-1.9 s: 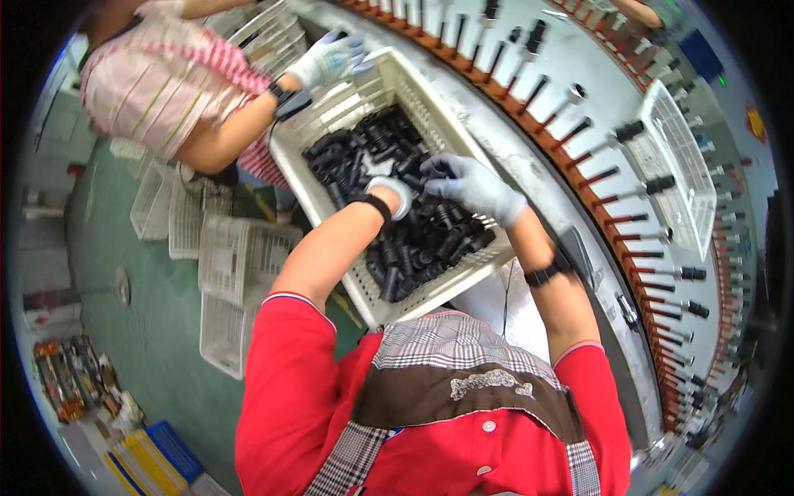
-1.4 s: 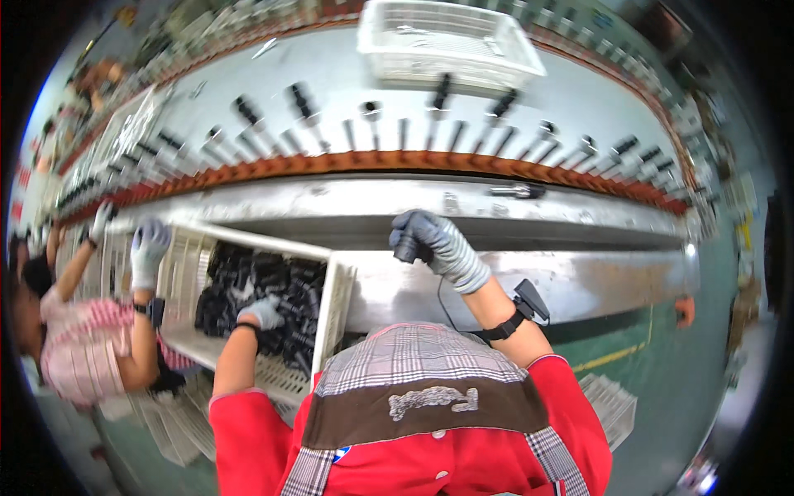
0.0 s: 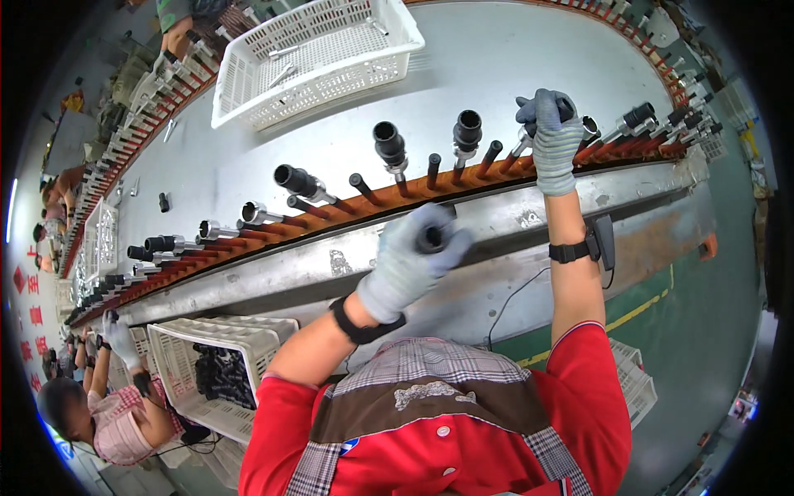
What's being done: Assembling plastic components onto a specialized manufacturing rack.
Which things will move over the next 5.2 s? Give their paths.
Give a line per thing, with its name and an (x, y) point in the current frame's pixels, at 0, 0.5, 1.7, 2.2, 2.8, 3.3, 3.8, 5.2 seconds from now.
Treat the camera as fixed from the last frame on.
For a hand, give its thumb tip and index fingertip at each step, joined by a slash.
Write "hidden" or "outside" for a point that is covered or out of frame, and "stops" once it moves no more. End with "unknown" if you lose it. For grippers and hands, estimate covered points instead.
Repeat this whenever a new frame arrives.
black plastic fitting: (547, 113) hidden hidden hidden hidden (256, 321) (495, 250) hidden
black plastic fitting: (432, 237) (525, 141) (311, 157) (219, 187) (172, 236) (216, 331) (471, 221) hidden
left hand: (469, 238)/(455, 233) (520, 140)/(517, 111) (321, 161)/(313, 151) (231, 180)/(225, 177) (174, 219)/(167, 221) (227, 320)/(227, 299) (502, 215)/(507, 216) (490, 94)/(474, 83)
right hand: (539, 91)/(537, 98) (506, 122)/(494, 127) (301, 170)/(299, 155) (247, 186)/(245, 174) (182, 205)/(178, 211) (253, 338)/(239, 312) (493, 264)/(494, 236) (443, 98)/(445, 92)

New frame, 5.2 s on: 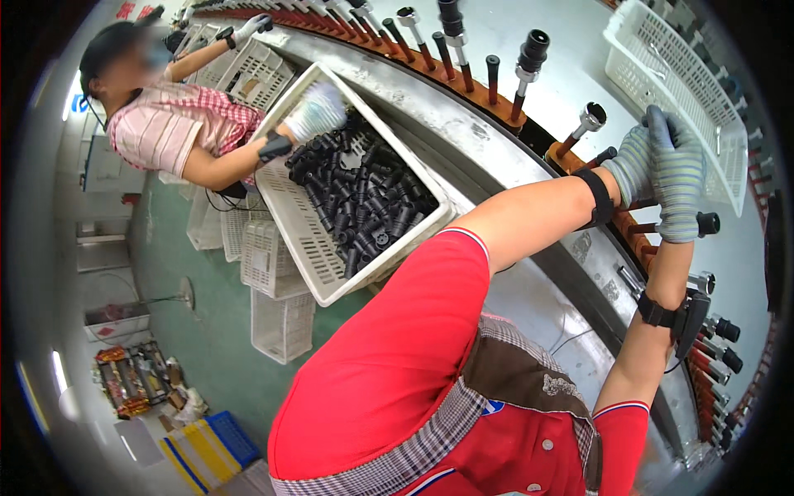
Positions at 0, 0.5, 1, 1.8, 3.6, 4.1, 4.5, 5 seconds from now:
left hand: (674, 160)/(674, 140) (405, 174)/(404, 166) (404, 243)/(410, 222) (660, 423)/(667, 409) (742, 299)/(745, 286) (559, 311)/(550, 298) (552, 324)/(542, 312) (665, 493)/(674, 480)
right hand: (645, 107)/(650, 111) (576, 276)/(577, 254) (523, 323)/(520, 309) (651, 421)/(657, 407) (752, 299)/(756, 278) (662, 441)/(665, 432) (642, 466)/(644, 457) (658, 495)/(674, 488)

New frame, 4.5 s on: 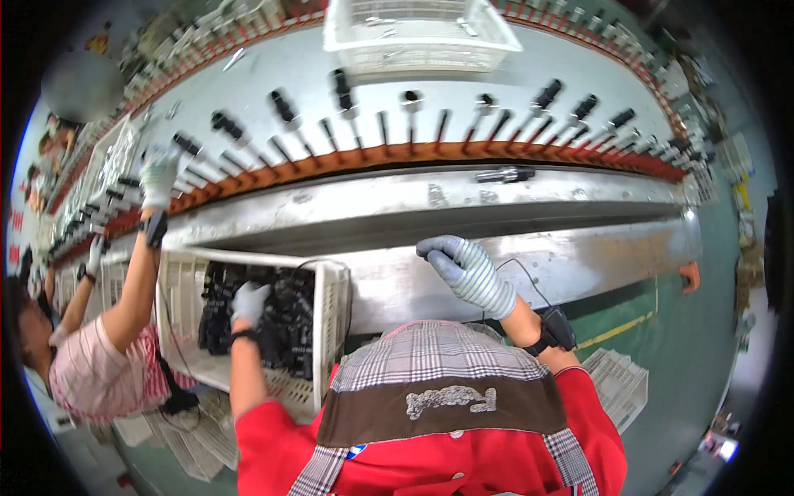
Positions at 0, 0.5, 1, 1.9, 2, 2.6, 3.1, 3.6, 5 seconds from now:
black plastic fitting: hidden (551, 213) (622, 181) (620, 114) (611, 106) (617, 111) hidden hidden hidden
black plastic fitting: hidden hidden hidden hidden hidden hidden hidden (517, 258) (706, 147)
left hand: (270, 282)/(265, 284) (546, 216)/(540, 197) (634, 152)/(628, 153) (625, 111)/(622, 111) (623, 111)/(620, 109) (628, 140)/(617, 121) (478, 269)/(459, 266) (528, 260)/(515, 255) (711, 153)/(707, 149)
right hand: (436, 254)/(427, 248) (554, 229)/(559, 198) (622, 201)/(615, 193) (640, 127)/(643, 115) (622, 108)/(620, 99) (630, 120)/(626, 106) (628, 213)/(621, 209) (660, 224)/(654, 219) (687, 215)/(684, 211)

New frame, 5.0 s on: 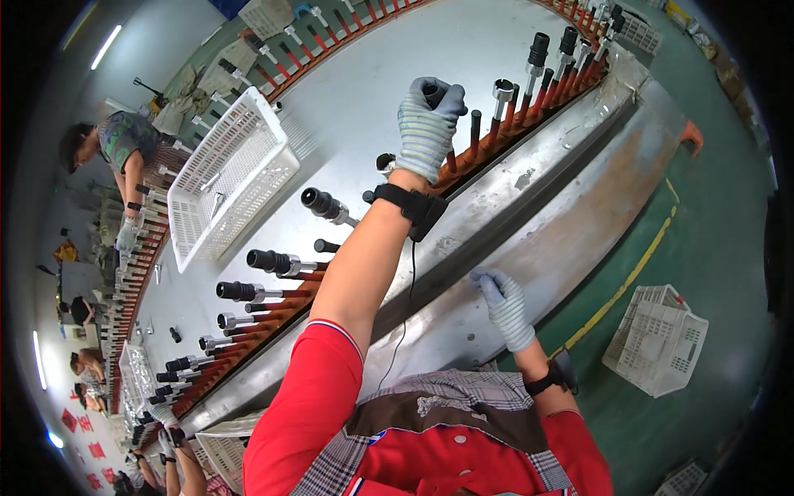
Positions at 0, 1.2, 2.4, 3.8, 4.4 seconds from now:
black plastic fitting: (433, 93) (344, 184) hidden hidden hidden
black plastic fitting: hidden hidden (293, 438) (444, 108) hidden
left hand: (459, 87)/(448, 88) (365, 202)/(341, 188) (299, 446)/(282, 431) (461, 93)/(453, 95) (447, 109)/(423, 105)
right hand: (485, 279)/(477, 272) (339, 173)/(335, 157) (321, 423)/(307, 403) (511, 111)/(501, 91) (403, 108)/(394, 105)

